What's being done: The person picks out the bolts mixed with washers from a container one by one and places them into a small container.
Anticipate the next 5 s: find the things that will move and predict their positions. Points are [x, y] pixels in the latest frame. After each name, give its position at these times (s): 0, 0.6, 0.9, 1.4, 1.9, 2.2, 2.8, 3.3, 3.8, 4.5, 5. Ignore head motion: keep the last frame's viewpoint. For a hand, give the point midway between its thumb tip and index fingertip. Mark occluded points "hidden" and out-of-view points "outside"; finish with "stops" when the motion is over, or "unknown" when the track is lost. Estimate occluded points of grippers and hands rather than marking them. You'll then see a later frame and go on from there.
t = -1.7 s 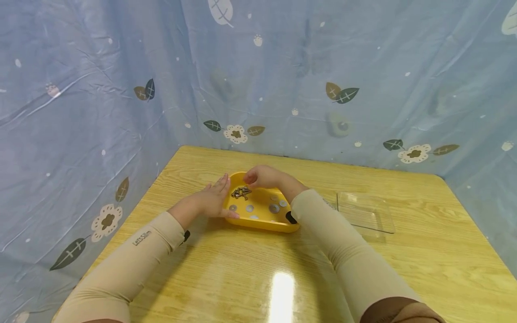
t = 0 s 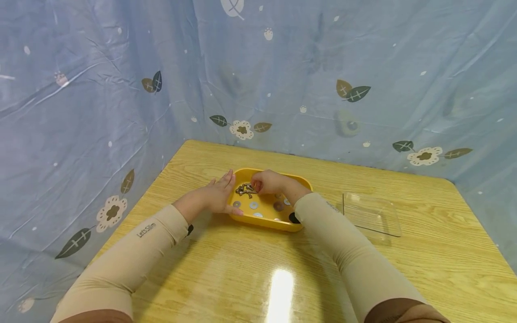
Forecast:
slim metal bolt: hidden hidden hidden hidden [250, 189] [254, 187] [257, 181] [268, 167] [304, 165] [355, 180] [359, 193]
right hand: [255, 192] [252, 192] [251, 193] [251, 194] [253, 194] [255, 193] [256, 183] [268, 170] [305, 167] [356, 183] [361, 196]

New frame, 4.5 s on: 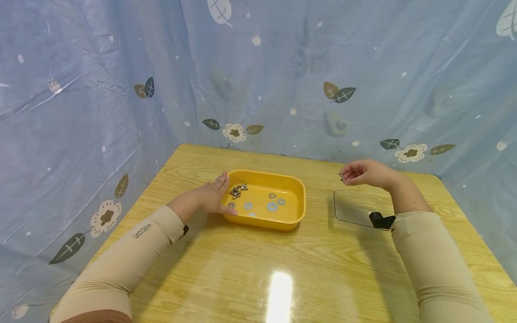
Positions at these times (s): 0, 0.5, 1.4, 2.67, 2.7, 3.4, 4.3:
slim metal bolt: [342, 177] [346, 190] [348, 194] [365, 219] stops
right hand: [345, 180] [350, 193] [352, 197] [324, 164] [322, 163] [269, 163] [247, 187]

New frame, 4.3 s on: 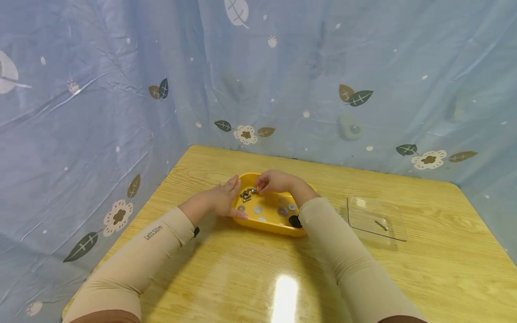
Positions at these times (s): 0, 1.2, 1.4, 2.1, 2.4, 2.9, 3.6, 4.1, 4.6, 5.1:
short thick metal bolt: hidden hidden hidden hidden [255, 194] [257, 194] [262, 180] [281, 176] [326, 172] [358, 180]
right hand: [259, 190] [260, 197] [260, 199] [256, 198] [255, 200] [257, 200] [262, 183] [281, 178] [327, 173] [359, 181]

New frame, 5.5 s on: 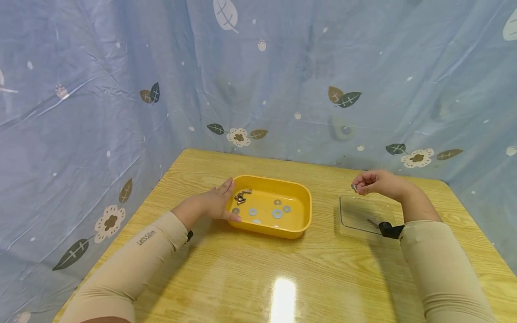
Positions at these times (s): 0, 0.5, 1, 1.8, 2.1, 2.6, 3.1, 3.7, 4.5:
short thick metal bolt: [355, 188] [354, 201] [354, 202] [347, 217] stops
right hand: [357, 189] [359, 203] [359, 205] [359, 204] [358, 201] [351, 181] [315, 169] [270, 175] [252, 195]

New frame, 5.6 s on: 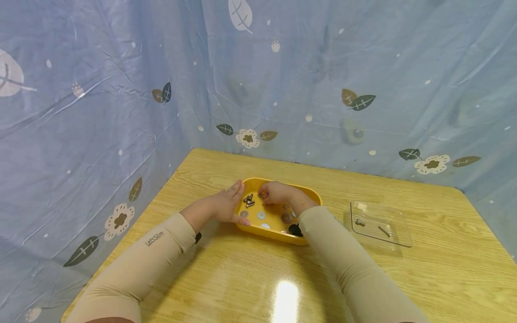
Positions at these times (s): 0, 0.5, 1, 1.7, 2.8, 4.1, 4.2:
metal bolt: [261, 196] [261, 200] [257, 201] [257, 202] [261, 202] [293, 179] [298, 178]
right hand: [261, 200] [265, 203] [260, 202] [258, 202] [261, 205] [295, 181] [300, 181]

